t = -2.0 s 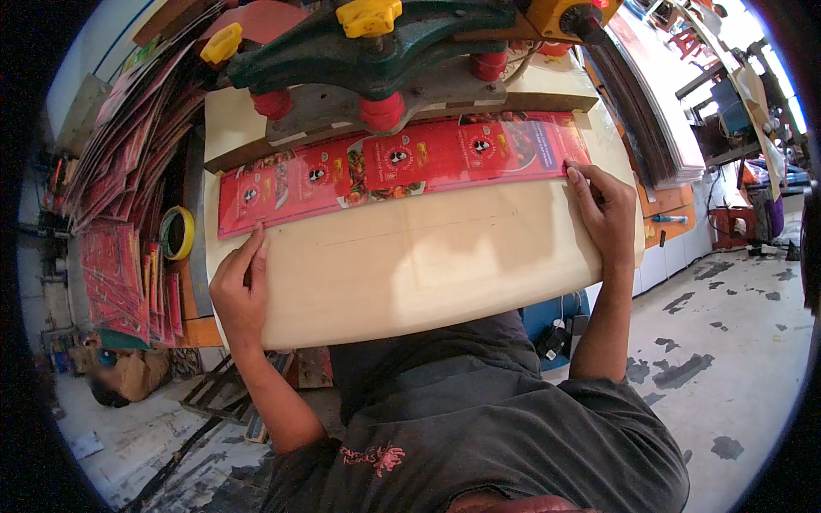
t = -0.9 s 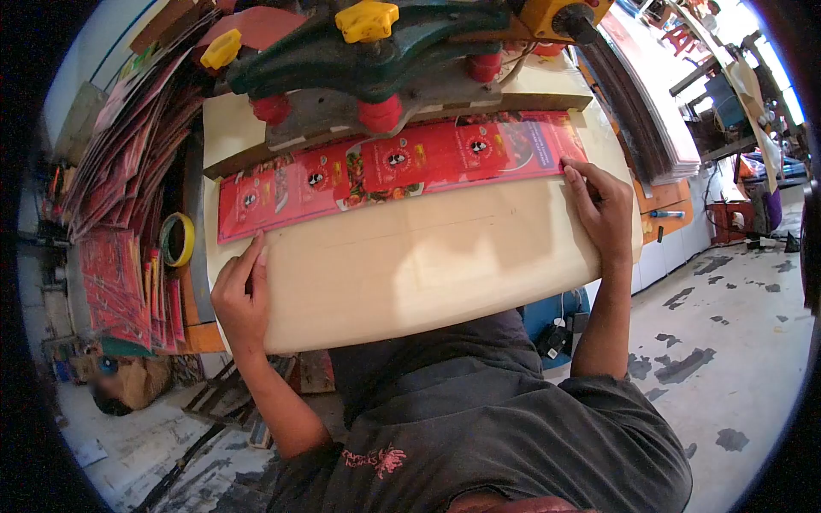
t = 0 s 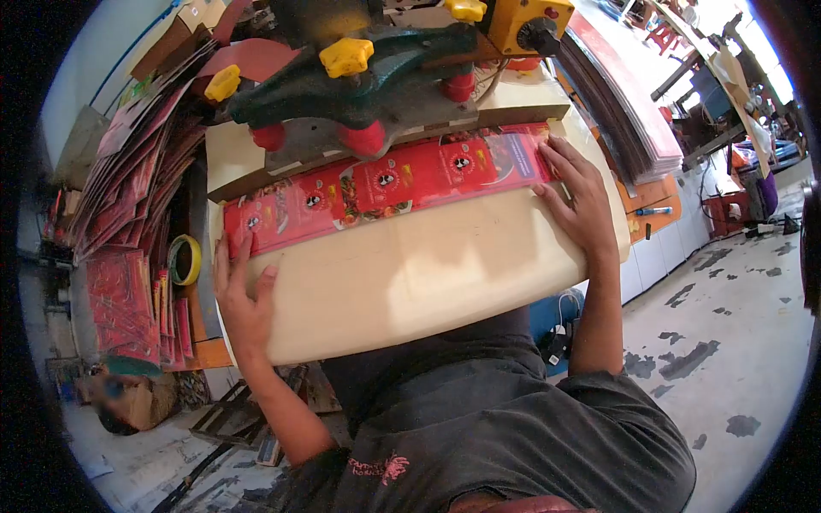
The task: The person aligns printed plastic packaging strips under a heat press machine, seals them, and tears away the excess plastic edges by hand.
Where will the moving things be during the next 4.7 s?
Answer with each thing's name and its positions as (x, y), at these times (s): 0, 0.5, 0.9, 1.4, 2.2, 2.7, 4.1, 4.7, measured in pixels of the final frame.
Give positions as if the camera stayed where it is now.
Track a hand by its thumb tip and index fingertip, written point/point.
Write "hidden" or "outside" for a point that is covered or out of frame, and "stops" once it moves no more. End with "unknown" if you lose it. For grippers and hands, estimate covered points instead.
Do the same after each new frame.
red printed plastic packaging strip: (386, 183) (385, 183) (386, 182) (386, 182) (387, 183) (387, 199) (423, 250) (418, 255)
left hand: (270, 267)/(246, 234) (272, 267)/(244, 236) (264, 263)/(232, 235) (261, 269)/(232, 239) (268, 266)/(239, 237) (235, 263)/(210, 246) (204, 276)/(213, 268) (206, 275)/(215, 275)
right hand: (540, 185)/(547, 145) (536, 188)/(552, 134) (548, 174)/(572, 131) (558, 174)/(572, 135) (583, 165)/(573, 151) (595, 160)/(592, 138) (595, 168)/(591, 155) (577, 181)/(576, 159)

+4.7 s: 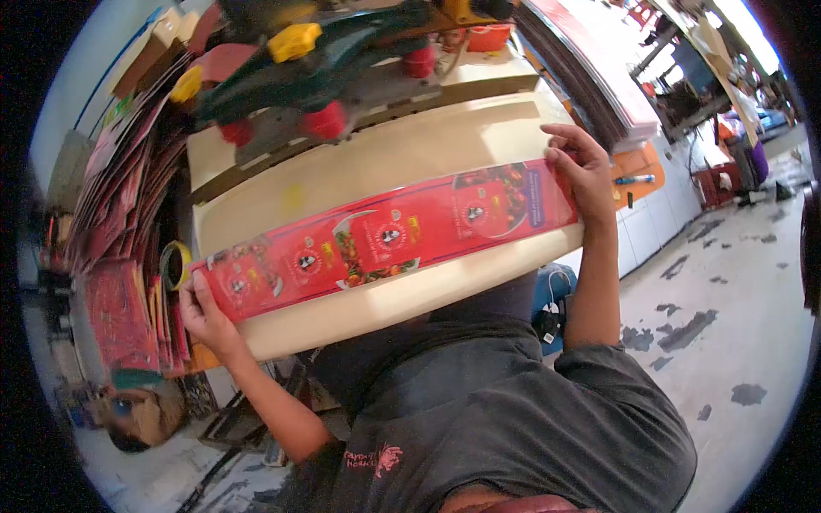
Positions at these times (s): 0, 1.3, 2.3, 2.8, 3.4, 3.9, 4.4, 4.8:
red printed plastic packaging strip: (390, 236) (329, 273) (355, 217) (357, 208) (355, 206) (362, 217) stops
left hand: (194, 274)/(204, 275) (201, 279)/(209, 282) (206, 275)/(214, 274) (211, 273)/(220, 276) (210, 273)/(217, 274) (214, 271)/(221, 274) stops
right hand: (547, 153)/(545, 131) (209, 262)/(180, 251) (213, 259)/(205, 244) (217, 254)/(210, 235) (218, 259)/(218, 246) stops

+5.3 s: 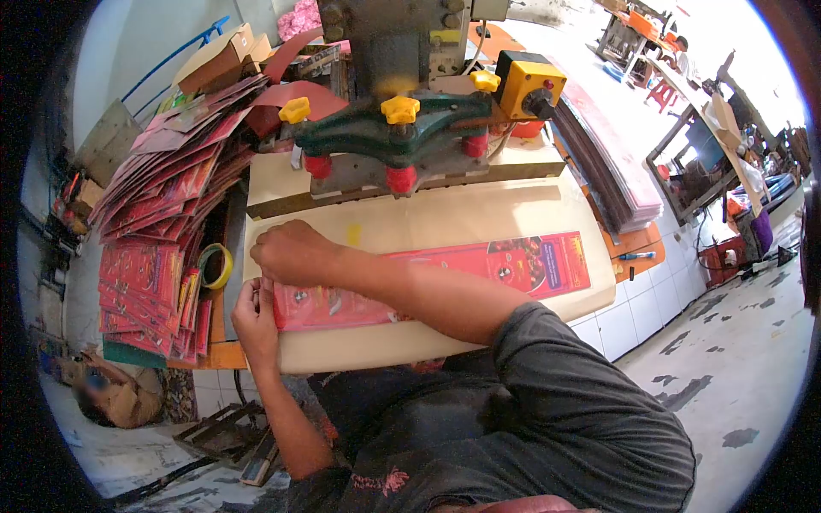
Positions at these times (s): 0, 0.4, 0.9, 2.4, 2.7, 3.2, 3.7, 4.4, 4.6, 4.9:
right hand: (270, 268)/(274, 259) (269, 266)/(275, 256) (268, 257)/(275, 253) (272, 268)/(274, 253) (272, 264)/(276, 251) (272, 259)/(277, 254) (263, 260)/(271, 257) (286, 258)/(290, 253) stops

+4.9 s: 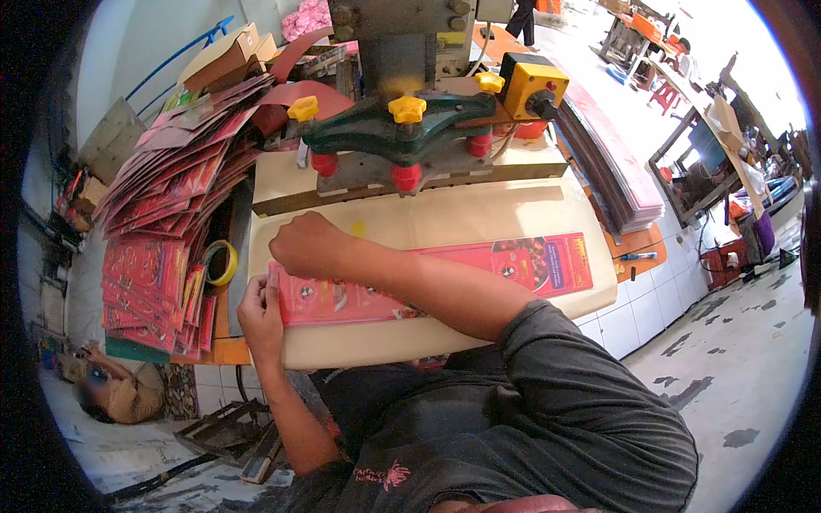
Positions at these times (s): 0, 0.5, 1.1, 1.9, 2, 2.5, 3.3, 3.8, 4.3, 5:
red printed plastic packaging strip: (421, 253) (420, 258) (417, 260) (415, 261) (430, 259) (436, 282) (417, 359) (412, 365) (427, 367) (464, 364)
left hand: (273, 277)/(273, 283) (275, 275)/(275, 281) (269, 275)/(273, 285) (235, 284)/(244, 284) (236, 284)/(244, 284) (235, 283)/(244, 282) (316, 321)/(315, 319) (456, 295)/(438, 285) (458, 297)/(449, 301) (467, 371)/(455, 364)
right hand: (290, 255)/(293, 252) (290, 256)/(294, 253) (281, 261)/(285, 247) (331, 281)/(319, 263) (359, 290)/(347, 271) (587, 236)/(607, 232) (503, 261)/(501, 268) (477, 284)/(478, 288) (483, 305)/(480, 301) (489, 378)/(475, 361)

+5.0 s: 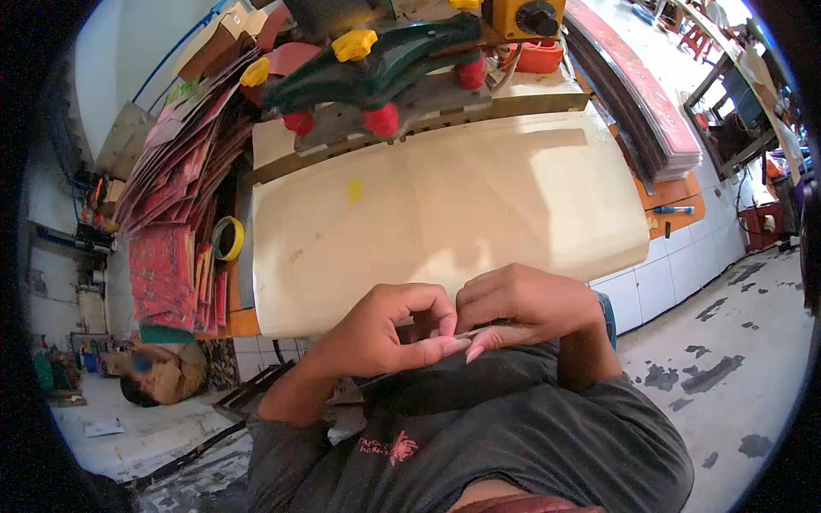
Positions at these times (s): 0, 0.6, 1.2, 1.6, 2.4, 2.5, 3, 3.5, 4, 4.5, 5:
red printed plastic packaging strip: (449, 340) (467, 378) (459, 383) (451, 399) (432, 348) (440, 338) (506, 334) (577, 367) (642, 352) (684, 334) (695, 307)
thin clear plastic edge trim: hidden hidden hidden hidden (345, 361) (309, 352) (194, 365) (248, 416) (277, 428) hidden hidden
left hand: (451, 349)/(439, 339) (456, 392)/(446, 378) (449, 402)/(438, 387) (439, 418)/(430, 404) (246, 352)/(249, 347) (185, 321)/(196, 326) (103, 328)/(113, 335) (130, 383)/(144, 382) (138, 385)/(154, 391) (138, 385)/(151, 394) (138, 365)/(142, 361)
right hand: (476, 359)/(465, 334) (477, 378)/(457, 368) (473, 383)/(460, 381) (466, 396)/(456, 393) (567, 304)/(542, 289) (616, 261)/(598, 253) (735, 233)/(728, 225) (773, 240)/(767, 225) (792, 229)/(787, 218) (794, 224)/(791, 212) (791, 218)/(787, 207)

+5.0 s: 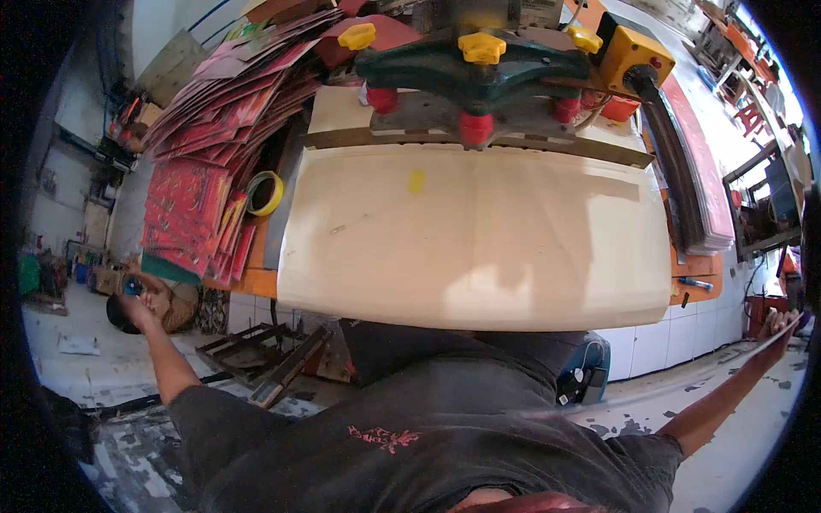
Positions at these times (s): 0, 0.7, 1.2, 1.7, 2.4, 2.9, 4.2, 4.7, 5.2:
red printed plastic packaging strip: (686, 376) (502, 232) (397, 231) (332, 244) (322, 228) (321, 225) (354, 218) (440, 220) (428, 228)
left hand: (133, 293)/(137, 290) (178, 277)/(180, 248) (293, 275)/(301, 245) (291, 249)/(299, 225) (285, 231)/(295, 208) (287, 228)/(297, 206) (309, 230)/(318, 207) (241, 231)/(250, 208) (231, 236)/(251, 205)
right hand: (793, 321)/(793, 309) (729, 277)/(723, 255) (623, 238)/(608, 218) (534, 271)/(516, 235) (534, 277)/(512, 283) (537, 273)/(505, 280) (585, 246)/(564, 231) (675, 250)/(667, 237) (659, 256)/(654, 240)

